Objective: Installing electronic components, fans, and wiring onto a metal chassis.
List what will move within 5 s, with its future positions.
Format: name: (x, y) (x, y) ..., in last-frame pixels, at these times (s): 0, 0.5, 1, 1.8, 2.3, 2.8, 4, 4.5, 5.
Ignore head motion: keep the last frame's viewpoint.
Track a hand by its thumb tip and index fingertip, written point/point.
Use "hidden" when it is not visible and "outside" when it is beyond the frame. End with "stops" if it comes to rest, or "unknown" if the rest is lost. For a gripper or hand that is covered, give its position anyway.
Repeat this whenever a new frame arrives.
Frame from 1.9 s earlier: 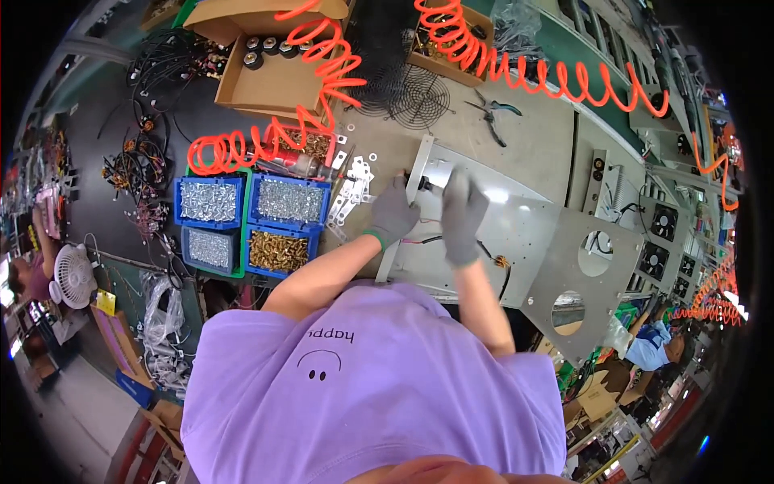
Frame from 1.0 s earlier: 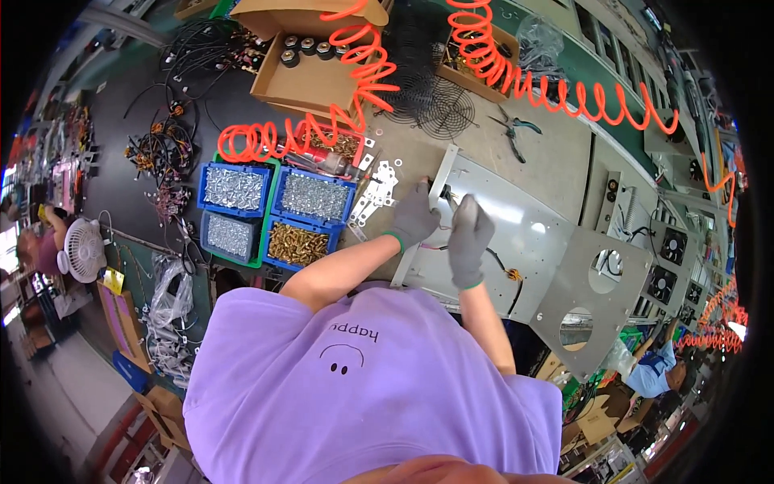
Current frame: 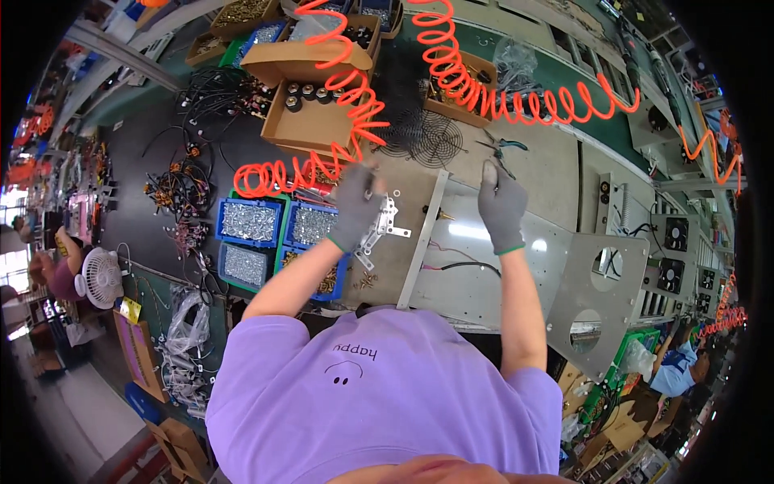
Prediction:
silver ratchet wrench: (490, 161) (491, 140) (512, 137) stops
black and brass socket connector: hidden hidden hidden (451, 245) (447, 249) (454, 259) (439, 249) (438, 251) (434, 254)
black and brass socket connector: hidden hidden hidden (483, 230) (462, 216) stops
left hand: (383, 182)/(375, 162) (342, 109)/(332, 100) (334, 110)/(321, 102) (460, 263)/(456, 234) (454, 269)/(453, 244) (444, 272)/(451, 253) (434, 251)/(425, 240) (433, 253)/(425, 242) (431, 257)/(423, 249)
right hand: (486, 165)/(486, 174) (484, 155)/(491, 154) (480, 174)/(486, 164) (476, 229)/(490, 223) (461, 240)/(454, 237) (472, 243)/(452, 255) (451, 263)/(457, 247) (444, 263)/(451, 247) (443, 264)/(447, 248)

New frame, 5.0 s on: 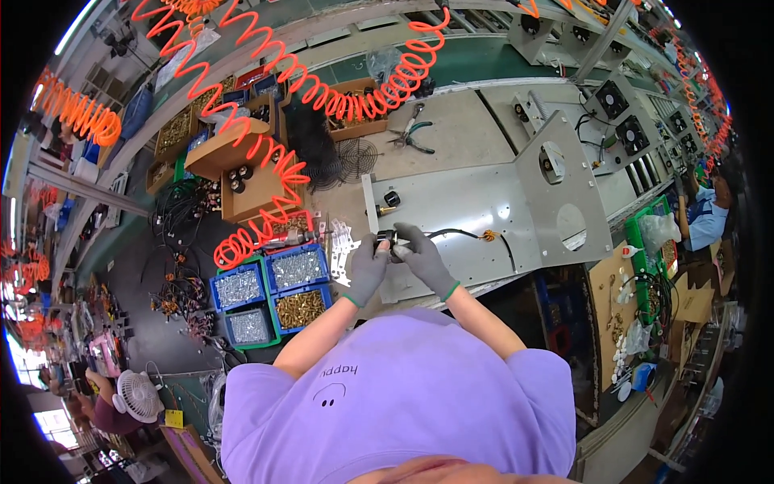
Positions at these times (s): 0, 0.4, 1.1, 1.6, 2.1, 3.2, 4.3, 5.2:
black and brass socket connector: (388, 240) (384, 236) (363, 256) (386, 282) stops
left hand: (387, 243)/(380, 242) (386, 242)/(377, 243) (362, 264)/(364, 264) (376, 285)/(381, 284) (377, 288)/(379, 287) (385, 287)/(380, 289) stops
right hand: (397, 241)/(398, 229) (398, 236)/(394, 229) (399, 256)/(398, 243) (397, 283)/(398, 272) (392, 285)/(393, 271) (399, 282)/(395, 270) (396, 279)/(397, 282) (398, 280)/(398, 279)

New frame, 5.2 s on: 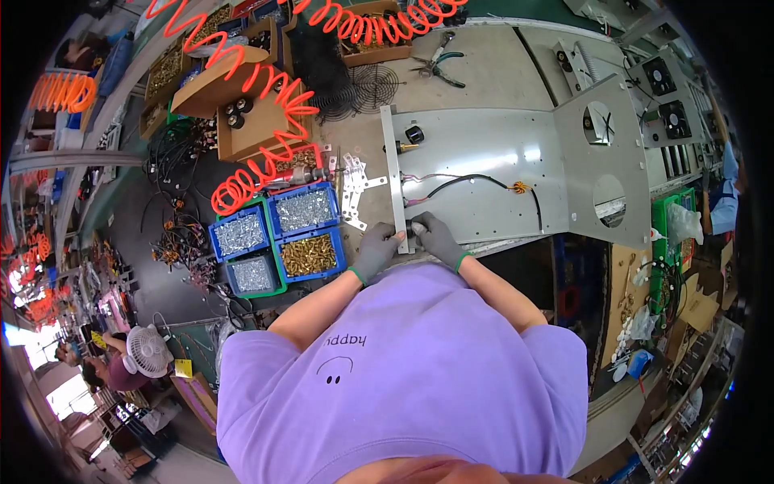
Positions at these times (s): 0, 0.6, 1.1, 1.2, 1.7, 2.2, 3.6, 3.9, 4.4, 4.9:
black and brass socket connector: (414, 134) (414, 136) (427, 147) (427, 149) (406, 153) (416, 164) (418, 154) (412, 158) (417, 160) (409, 157)
left hand: (401, 234)/(396, 235) (380, 220)/(383, 225) (412, 162)/(412, 150) (415, 161)/(415, 148) (415, 166)/(404, 164) (418, 173)/(411, 172) (415, 149)/(422, 152) (409, 149)/(415, 150) (410, 148)/(419, 151) (405, 150)/(412, 150)
right hand: (415, 225)/(414, 223) (431, 144)/(418, 125) (428, 163)/(427, 134) (426, 167)/(426, 137) (424, 159)/(422, 150) (425, 158)/(429, 164) (428, 155)/(433, 148) (423, 160)/(428, 146) (425, 162)/(430, 145) (415, 160)/(420, 145)

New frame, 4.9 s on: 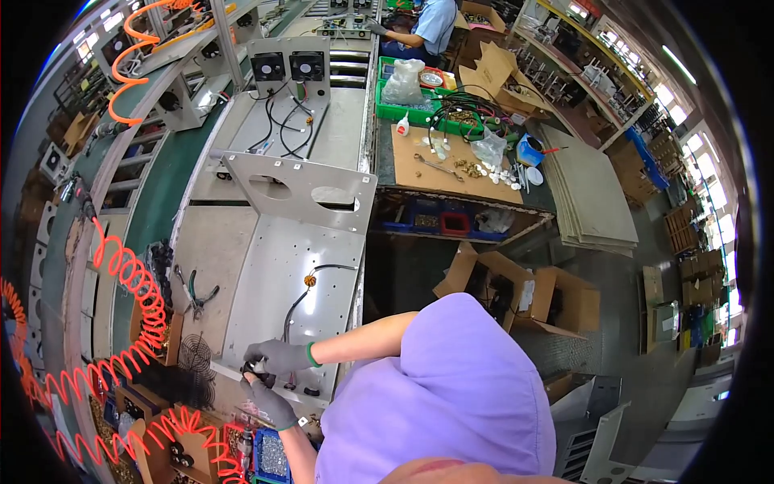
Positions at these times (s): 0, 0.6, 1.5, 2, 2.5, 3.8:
black and brass socket connector: (252, 371) (252, 368) (236, 387) (238, 376) (235, 363) (235, 370)
left hand: (244, 373)/(249, 363) (243, 373)/(247, 366) (235, 385)/(238, 379) stops
right hand: (254, 371)/(247, 357) (253, 368)/(247, 357) (249, 355)/(245, 347) (245, 355)/(236, 347) (246, 362)/(238, 357) (240, 376)/(241, 372)

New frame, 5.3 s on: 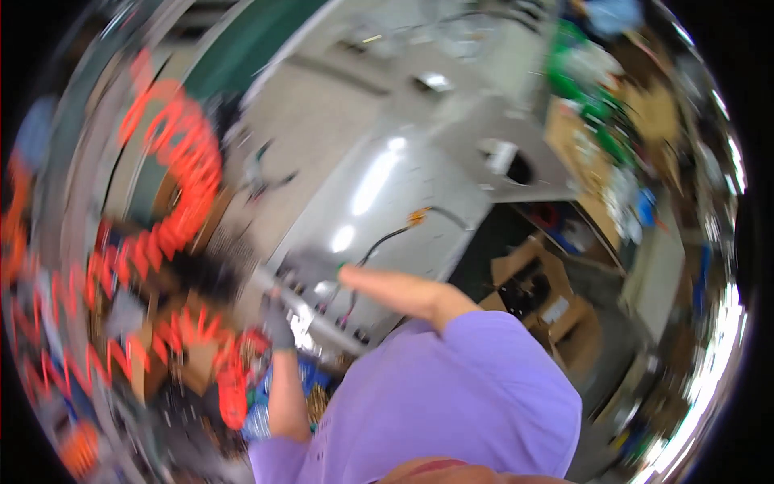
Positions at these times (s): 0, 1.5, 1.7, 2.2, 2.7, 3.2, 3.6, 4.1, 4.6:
pneumatic ratchet with orange coiled hose: hidden hidden hidden (323, 311) (355, 316) (347, 318) (344, 318) (365, 338) (424, 363)
left hand: (276, 289)/(279, 284) (167, 109)/(157, 99) (154, 157)/(149, 151) (271, 360)/(276, 356) (312, 300)/(307, 289) (312, 279)/(314, 278) (316, 280)/(318, 280) (316, 286)/(314, 283) (298, 276)/(289, 272)
right hand: (286, 280)/(286, 270) (273, 185)/(276, 185) (245, 81)/(233, 100) (327, 239)/(330, 245) (343, 279)/(338, 275) (342, 294)/(339, 292) (342, 296)/(340, 293) (359, 290)/(357, 291) (423, 351)/(419, 345)

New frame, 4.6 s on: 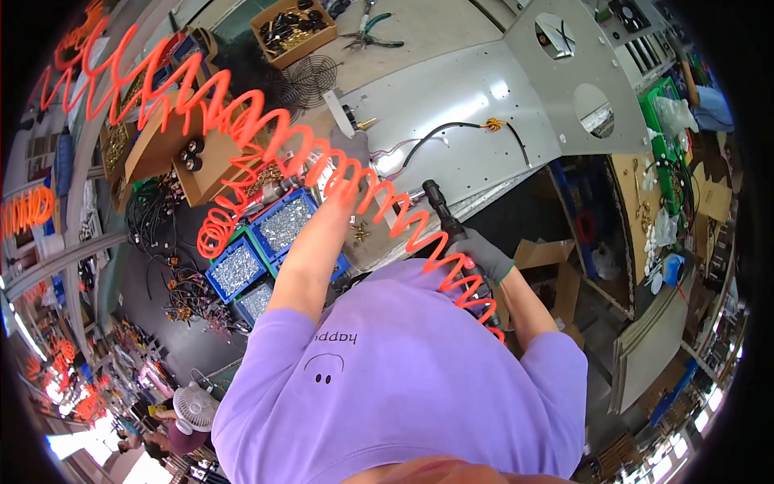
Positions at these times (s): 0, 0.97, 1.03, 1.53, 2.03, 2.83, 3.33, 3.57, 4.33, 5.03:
pneumatic ratchet with orange coiled hose: (460, 242) (472, 217) (479, 199) hidden hidden hidden hidden hidden hidden hidden
small flat metal strip: hidden hidden hidden hidden hidden (326, 163) (392, 165) (430, 167) (559, 188) (654, 207)
left hand: (357, 130)/(349, 124) (359, 141)/(358, 150) (361, 143)/(360, 151) (358, 150)/(343, 135) (362, 154)/(348, 147) (338, 157)/(324, 149) (340, 172)/(336, 165) (332, 169)/(322, 161) (559, 173)/(557, 170) (655, 210)/(648, 212)
right hand: (450, 250)/(447, 244) (461, 235)/(453, 223) (466, 221)/(456, 205) unknown

